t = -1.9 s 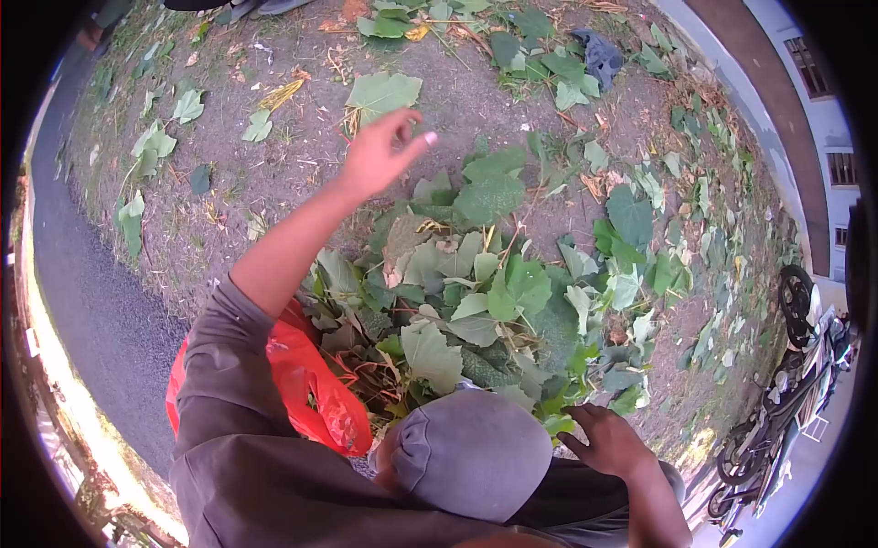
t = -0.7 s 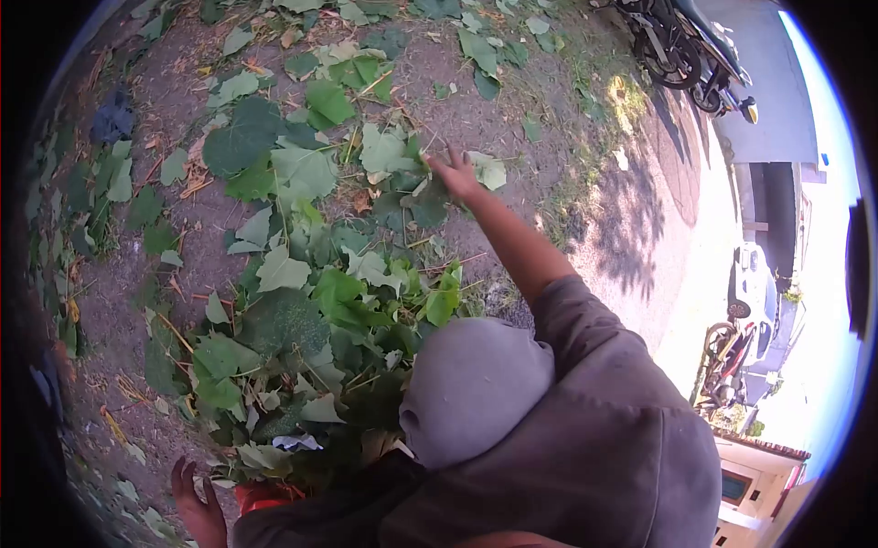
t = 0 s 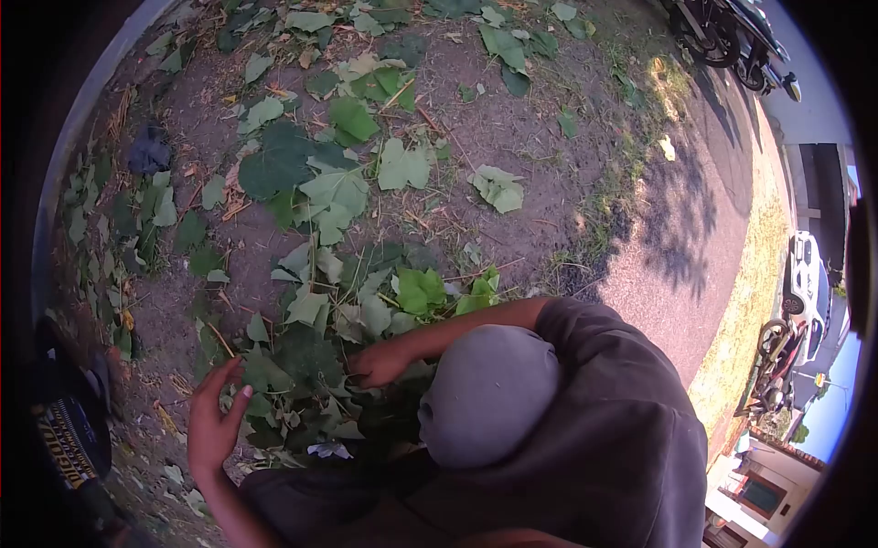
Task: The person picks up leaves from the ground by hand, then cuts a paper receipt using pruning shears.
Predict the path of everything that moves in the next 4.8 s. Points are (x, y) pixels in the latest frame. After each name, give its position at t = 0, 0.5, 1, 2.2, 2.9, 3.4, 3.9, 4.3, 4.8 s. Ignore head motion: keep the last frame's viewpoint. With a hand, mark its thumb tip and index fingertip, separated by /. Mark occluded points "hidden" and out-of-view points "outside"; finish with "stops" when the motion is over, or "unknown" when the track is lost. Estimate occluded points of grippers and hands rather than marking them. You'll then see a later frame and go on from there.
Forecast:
bunch of green leaves: (316, 158) (316, 158) (320, 153) (310, 277) (312, 318) stops
crumpled light green leaf: (497, 188) (497, 188) (497, 188) (497, 188) (497, 188) (497, 188) (396, 274) stops
brown twig: (431, 122) (431, 122) (431, 122) (431, 122) (431, 122) (431, 122) (431, 122) (425, 120) (301, 234)
left hand: (245, 390)/(235, 359) (249, 418)/(233, 386) (254, 436)/(236, 407) (258, 445)/(236, 415) (260, 441)/(241, 407) (266, 442)/(247, 405) (265, 441)/(245, 405) (263, 450)/(242, 416) (256, 444)/(235, 413)
right hand: (363, 385)/(343, 370) (359, 128)/(371, 115) (329, 127)/(348, 95) (317, 267)/(309, 266) (337, 318)/(323, 300) (433, 177)/(440, 154) (359, 334)/(350, 329) (418, 152)/(424, 134) (333, 250)/(325, 243)

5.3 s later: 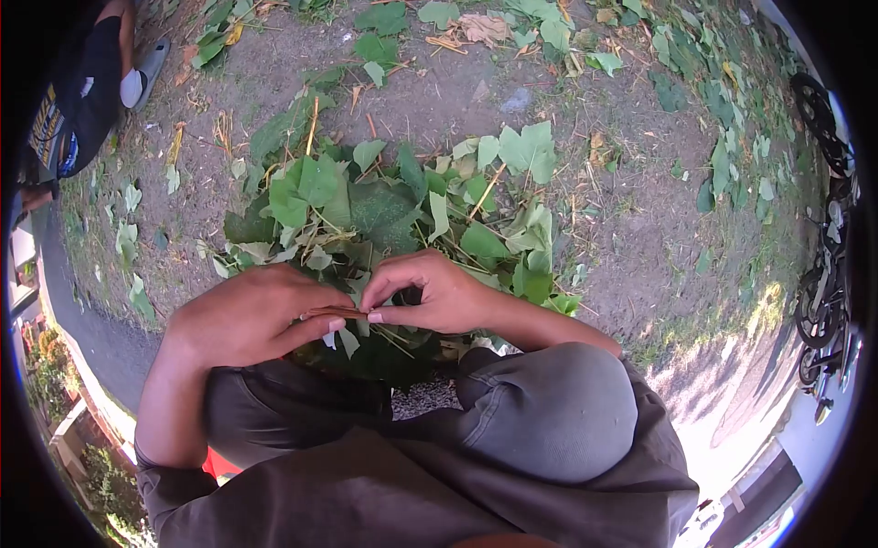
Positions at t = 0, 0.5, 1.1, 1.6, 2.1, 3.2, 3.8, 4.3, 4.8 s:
brown twig: (348, 314) (343, 280) (349, 285) (317, 281) (337, 278) (343, 288) (351, 246) (371, 248) (328, 292)
left hand: (329, 328)/(343, 308) (313, 298)/(326, 276) (312, 301)/(300, 314) (284, 298)/(298, 281) (304, 287)/(312, 277) (305, 299)/(292, 296) (307, 277)/(303, 268) (348, 286)/(333, 293) (312, 303)/(309, 275)
right hand: (376, 319)/(368, 311) (374, 285)/(364, 268) (414, 241)/(403, 208) (409, 281)/(390, 263) (381, 280)/(351, 246) (367, 307)/(375, 286) (382, 265)/(383, 281) (388, 250)/(393, 253) (501, 65)/(502, 59)

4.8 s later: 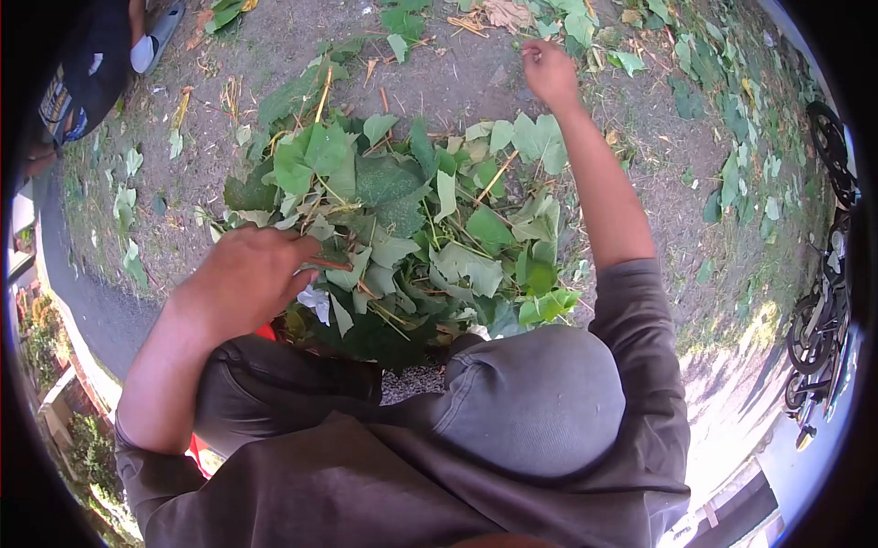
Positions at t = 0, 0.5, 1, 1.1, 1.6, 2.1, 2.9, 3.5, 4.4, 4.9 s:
left hand: (310, 274)/(309, 245) (298, 255)/(299, 211) unknown
right hand: (523, 52)/(525, 46) (514, 46)/(522, 37) outside outside outside/(452, 6) outside outside/(278, 28) outside outside (222, 36)/outside

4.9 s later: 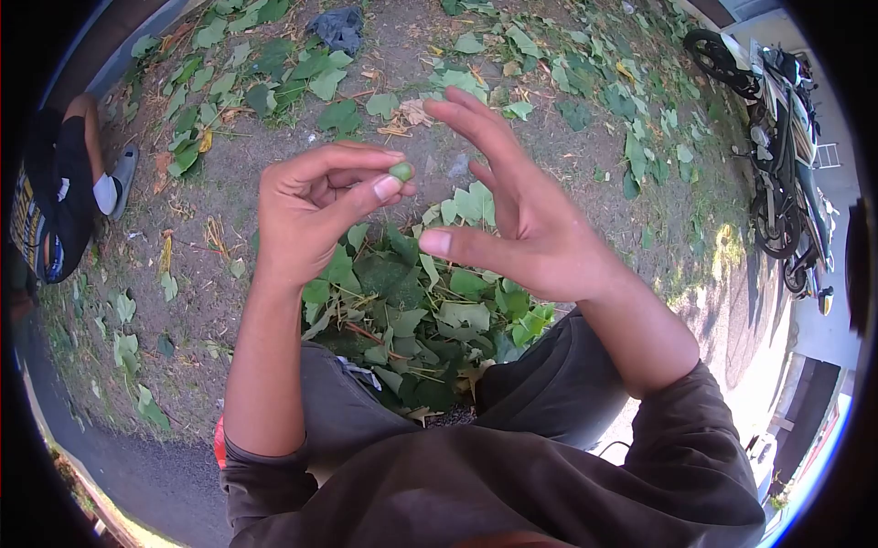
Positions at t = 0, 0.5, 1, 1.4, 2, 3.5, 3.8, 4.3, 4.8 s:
left hand: (386, 186)/(391, 157) (381, 178)/(389, 152) (379, 181)/(390, 155) (398, 199)/(417, 173) (399, 168)/(401, 219) (301, 187)/(397, 119) (274, 198)/(393, 107) (264, 203)/(385, 117) (274, 242)/(386, 134)
right hand: (434, 222)/(442, 179) (439, 224)/(446, 108) (441, 227)/(461, 82) (442, 214)/(418, 188) (412, 252)/(393, 141) (384, 243)/(378, 137) (386, 286)/(397, 145) unknown

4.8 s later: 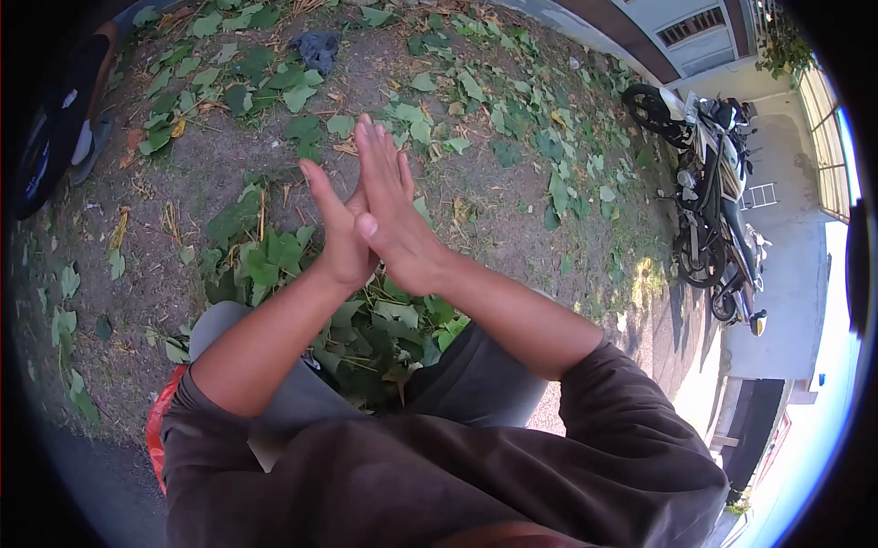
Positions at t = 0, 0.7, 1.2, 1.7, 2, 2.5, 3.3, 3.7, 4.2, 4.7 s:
small round green fruit: hidden hidden hidden (396, 226) (381, 261) (388, 242) (376, 219) (375, 223) (373, 227) hidden
right hand: (356, 216)/(371, 125) (364, 204)/(383, 120) (345, 239)/(377, 128) (397, 184)/(398, 108) (399, 202)/(369, 118) (515, 156)/(418, 96) (439, 112)/(439, 177) (420, 123)/(417, 197) (435, 107)/(424, 180) (375, 140)/(381, 205)

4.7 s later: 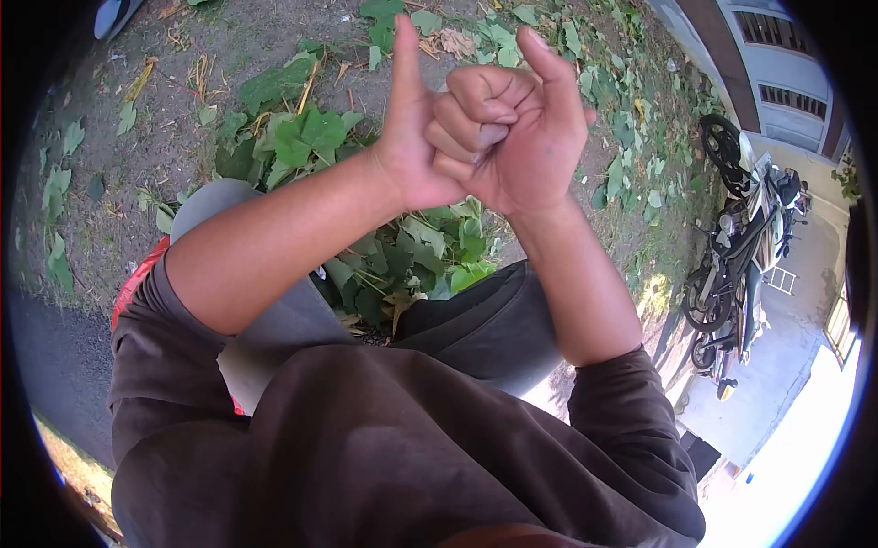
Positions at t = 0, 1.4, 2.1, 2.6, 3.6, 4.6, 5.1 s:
small round green fruit: hidden hidden (539, 58) (532, 63) (527, 62) (521, 50) (519, 58)
left hand: (395, 28)/(543, 98) (517, 18)/(525, 33) (520, 50)/(524, 42) (511, 46)/(516, 45) (521, 36)/(525, 51) (517, 24)/(514, 38) (515, 45)/(513, 48)
right hand: (540, 37)/(515, 118) (525, 76)/(540, 58) (552, 69)/(548, 58) (559, 70)/(536, 59) (543, 61)/(518, 54) (528, 64)/(529, 54) (529, 71)/(519, 56)

